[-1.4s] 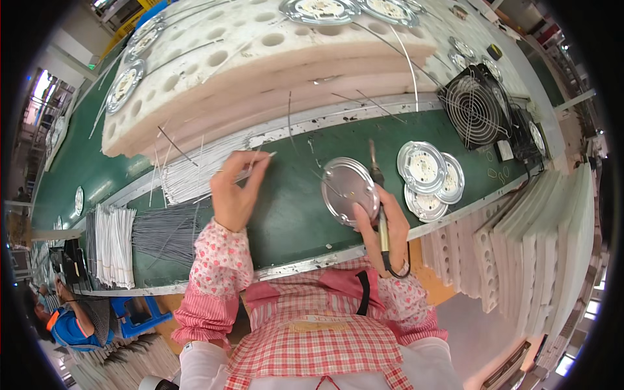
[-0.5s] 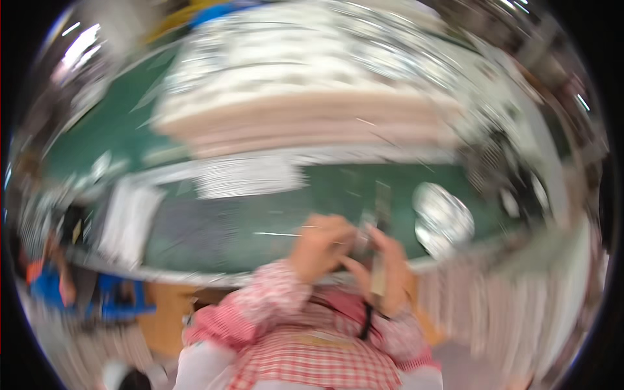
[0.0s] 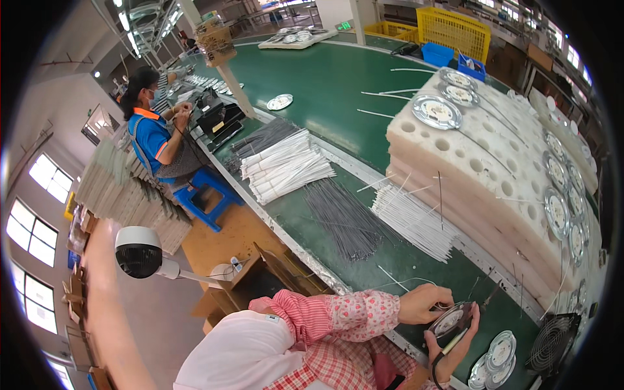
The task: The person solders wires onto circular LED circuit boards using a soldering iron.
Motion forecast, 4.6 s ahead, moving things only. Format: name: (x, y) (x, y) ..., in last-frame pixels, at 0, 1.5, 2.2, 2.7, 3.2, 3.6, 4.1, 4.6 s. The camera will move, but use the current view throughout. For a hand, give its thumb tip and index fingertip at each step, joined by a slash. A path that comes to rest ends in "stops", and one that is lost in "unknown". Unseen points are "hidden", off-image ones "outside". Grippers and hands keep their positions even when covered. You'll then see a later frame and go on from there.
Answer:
soldering iron: (462, 331) (461, 356) (443, 371) (449, 369) (450, 371) (452, 332) (485, 335) (489, 373)
round LED board: (450, 324) (453, 329) (440, 324) (440, 324) (440, 324) (440, 321) (476, 277) (489, 149)
thin solder wire: (414, 280) hidden (398, 291) (401, 293) (393, 297) (410, 300) hidden hidden
white wire: (398, 282) hidden (379, 291) (379, 290) (376, 288) (375, 287) hidden hidden
left hand: (442, 317)/(448, 310) (428, 351)/(427, 344) (423, 325)/(416, 322) (426, 324)/(420, 322) (412, 317)/(438, 318) (417, 321)/(439, 315) (476, 271)/(483, 253) (469, 112)/(464, 96)
right hand: (426, 335)/(476, 306) (438, 360)/(461, 348) (439, 361)/(445, 355) (444, 357)/(447, 351) (446, 358)/(446, 352) (415, 334)/(461, 319) (427, 335)/(495, 319) (464, 361)/(500, 366)

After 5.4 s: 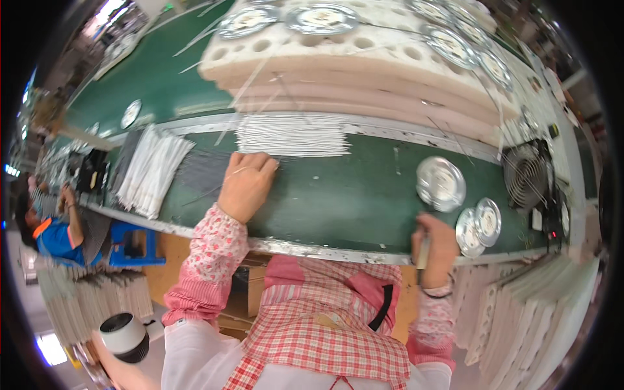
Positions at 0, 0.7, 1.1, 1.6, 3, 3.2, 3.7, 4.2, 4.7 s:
soldering iron: (424, 244) (432, 191) (419, 214) (423, 230) (424, 241) (419, 257) (420, 252) stops
round LED board: (441, 183) (409, 184) (396, 213) (399, 217) (376, 210) stops
thin solder wire: (239, 171) (225, 161) (288, 191) (315, 196) (297, 197) (309, 202) (310, 203) (315, 204) (310, 222)
gray wire: hidden hidden hidden (366, 214) (278, 175) stops
left hand: (269, 174)/(273, 168) (230, 180)/(229, 177) (339, 207)/(340, 201) (373, 219)/(382, 210) (345, 209)/(340, 208) (354, 222)/(351, 220) (358, 222)/(354, 220) (359, 222)/(355, 220) (347, 226)/(371, 209)
right hand: (421, 234)/(425, 218) (389, 206)/(433, 173) (388, 247)/(414, 180) (419, 248)/(401, 180) (407, 246)/(415, 228) (407, 253)/(403, 242) (412, 247)/(404, 236) (413, 243)/(405, 233) (417, 240)/(405, 233)

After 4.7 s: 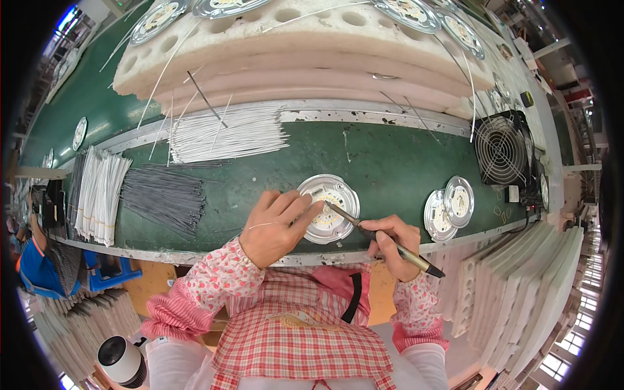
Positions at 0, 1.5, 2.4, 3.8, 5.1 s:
soldering iron: (388, 242) (385, 217) (373, 211) (383, 254) (397, 220)
round LED board: (327, 208) (358, 188) (347, 217) (336, 211) (350, 198)
thin solder wire: (258, 225) (282, 179) (275, 188) (272, 198) hidden
white wire: hidden (274, 186) (264, 205) (250, 208) hidden
gray wire: (219, 181) (276, 149) (312, 156) (346, 148) hidden
left hand: (300, 223)/(323, 204) (334, 198)/(338, 189) (325, 216)/(330, 208) (325, 218)/(315, 218) (354, 182)/(349, 144)
right hand: (379, 233)/(365, 226) (364, 208)/(376, 191) (329, 255)/(367, 179) (371, 247)/(365, 235) (333, 251)/(395, 202)

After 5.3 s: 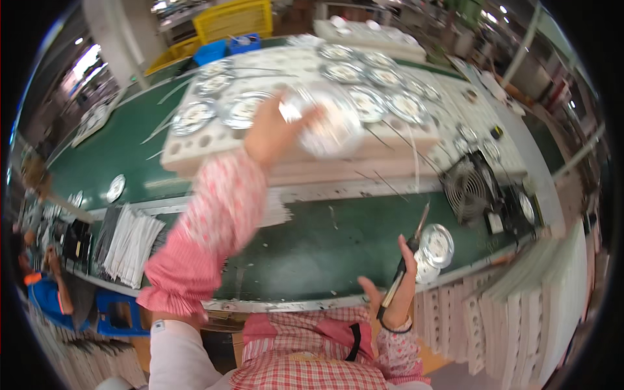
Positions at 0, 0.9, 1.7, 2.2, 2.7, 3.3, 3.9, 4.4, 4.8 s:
soldering iron: (403, 265) (385, 250) (362, 281) (350, 272) (348, 270) (340, 278) (339, 278) (370, 293) (372, 286)
round LED board: (323, 119) (277, 98) stops
round LED board: (424, 266) (368, 252) (334, 270) (329, 273) (325, 273) (316, 260) stops
thin solder wire: hidden hidden (261, 260) (265, 267) (263, 264) (276, 290) (278, 298) (261, 270) (266, 270)
gray wire: hidden hidden (302, 269) (307, 274) (283, 269) (252, 262) stops
left hand: (322, 113)/(307, 101) (240, 255)/(238, 248) (315, 273)/(317, 265) (315, 278)/(319, 270) (318, 279)/(312, 274) (314, 300)/(310, 291) (311, 310)/(308, 301) (306, 278)/(302, 277) (313, 276)/(309, 275)
right hand: (357, 280)/(402, 243) (369, 268)/(379, 222) (354, 286)/(342, 242) (336, 298)/(337, 245) (304, 297)/(342, 253) (336, 291)/(335, 284) (331, 301)/(327, 291) (357, 287)/(354, 279) (359, 280)/(354, 275)

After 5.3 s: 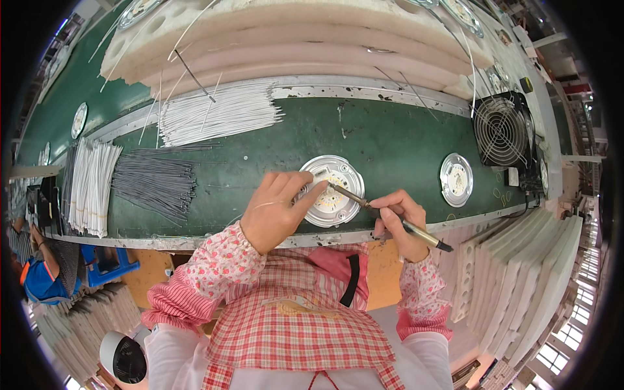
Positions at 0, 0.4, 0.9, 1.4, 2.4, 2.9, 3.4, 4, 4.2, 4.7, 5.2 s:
soldering iron: (393, 217) (352, 185) (402, 207) (388, 201) (382, 201) (360, 187) (354, 195) (373, 222) (371, 219) (392, 219) (393, 205)
round LED board: (331, 190) (324, 184) (372, 223) (356, 171) (362, 191) (381, 182) (381, 182) (381, 182) (381, 182) (378, 184) (362, 181)
thin solder wire: (263, 205) (262, 205) (271, 186) (283, 163) (276, 192) (274, 182) (272, 172) (260, 147) (255, 152) (254, 150) (279, 166)
white wire: hidden hidden hidden (254, 166) (266, 179) (252, 174) (257, 180) (232, 181) (232, 178) (232, 175) (267, 183)
gray wire: (229, 186) (229, 186) (229, 186) (229, 186) (229, 186) (229, 186) (229, 186) (229, 186) (229, 186) (394, 121) hidden
left hand: (303, 202)/(324, 185) (303, 202)/(320, 178) (283, 104)/(279, 102) (334, 176)/(339, 166) (337, 194)/(344, 189) (326, 191)/(327, 185) (324, 203)/(324, 197) (315, 160)/(309, 159) (316, 161)/(309, 160) (314, 165)/(308, 161) (341, 183)/(341, 177)
right hand: (381, 210)/(373, 205) (323, 219)/(346, 166) (388, 233)/(397, 203) (361, 190)/(378, 174) (355, 211)/(370, 188) (341, 199)/(348, 186) (335, 205)/(341, 197) (362, 212)/(363, 202) (361, 209)/(361, 201) (372, 213)/(382, 194) (377, 201)/(383, 188)

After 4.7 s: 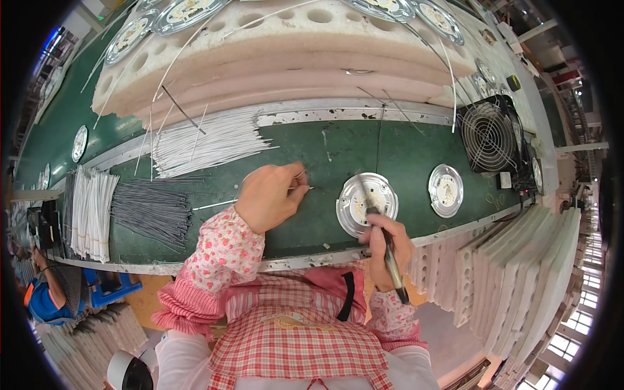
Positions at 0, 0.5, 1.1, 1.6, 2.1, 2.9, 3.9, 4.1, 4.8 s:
soldering iron: (382, 237) (382, 223) (376, 224) (363, 228) (346, 203) (370, 255) (372, 255) (381, 263) (388, 213)
round LED board: (367, 205) (351, 203) (346, 208) (339, 212) (319, 218) (316, 217) (316, 217) (316, 217) (328, 178)
thin solder wire: (246, 178) (270, 194) (270, 214) (276, 215) (266, 211) (251, 204) (255, 234) (256, 235) hidden
white wire: (226, 203) (260, 211) (255, 220) (246, 240) (286, 209) (238, 205) (239, 206) (239, 206) hidden
gray wire: (378, 141) hidden hidden hidden hidden (373, 182) (373, 182) (373, 182) hidden
left hand: (304, 189)/(298, 186) (329, 207)/(330, 201) (330, 215)/(331, 211) (323, 220)/(324, 214) (305, 211)/(308, 206) (299, 216)/(294, 210) (286, 231)/(312, 212) (287, 232)/(311, 211) (331, 162)/(328, 131)
right hand: (362, 233)/(370, 214) (366, 221)/(371, 208) (360, 226)/(367, 215) (334, 239)/(350, 223) (303, 258)/(335, 182) (350, 250)/(353, 232) (364, 246)/(353, 238) (357, 250)/(357, 232) (330, 240)/(390, 189)

